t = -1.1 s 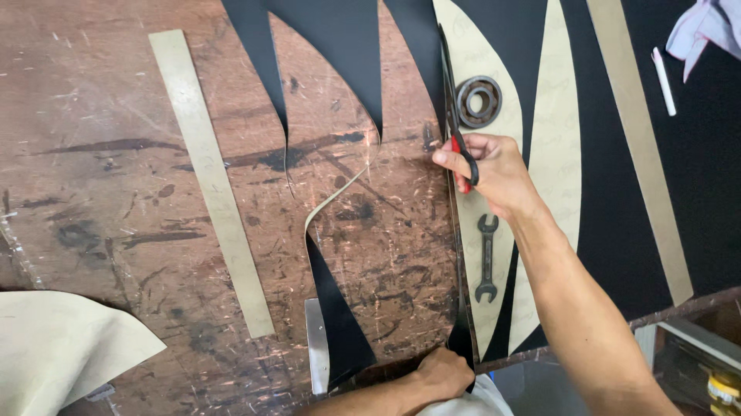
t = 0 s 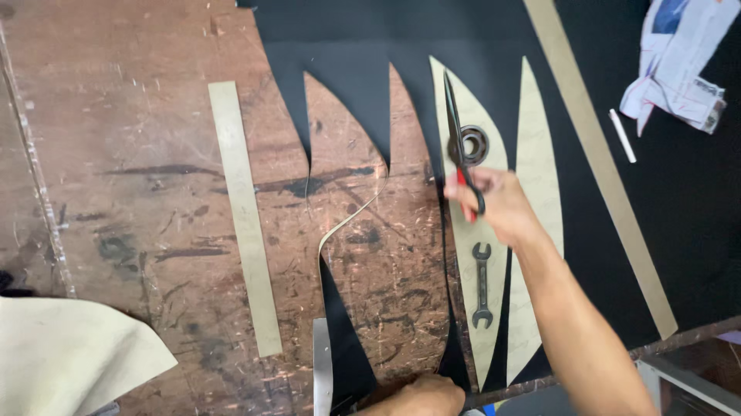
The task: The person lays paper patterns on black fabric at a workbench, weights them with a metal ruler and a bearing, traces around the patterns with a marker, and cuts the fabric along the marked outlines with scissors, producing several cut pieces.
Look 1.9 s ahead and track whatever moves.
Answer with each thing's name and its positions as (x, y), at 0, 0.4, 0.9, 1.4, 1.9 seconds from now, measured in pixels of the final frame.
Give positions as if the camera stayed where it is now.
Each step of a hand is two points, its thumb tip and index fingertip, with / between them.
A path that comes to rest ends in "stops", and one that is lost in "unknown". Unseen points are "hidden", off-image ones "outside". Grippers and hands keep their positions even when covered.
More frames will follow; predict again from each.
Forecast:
scissors with red and black handles: (460, 159) (528, 333) outside outside outside
left hand: outside (492, 185)/(505, 115) (494, 271)/(515, 256) (485, 384)/(490, 365) (483, 389)/(483, 376)
right hand: (447, 190)/(449, 186) (508, 355)/(509, 348) outside outside outside

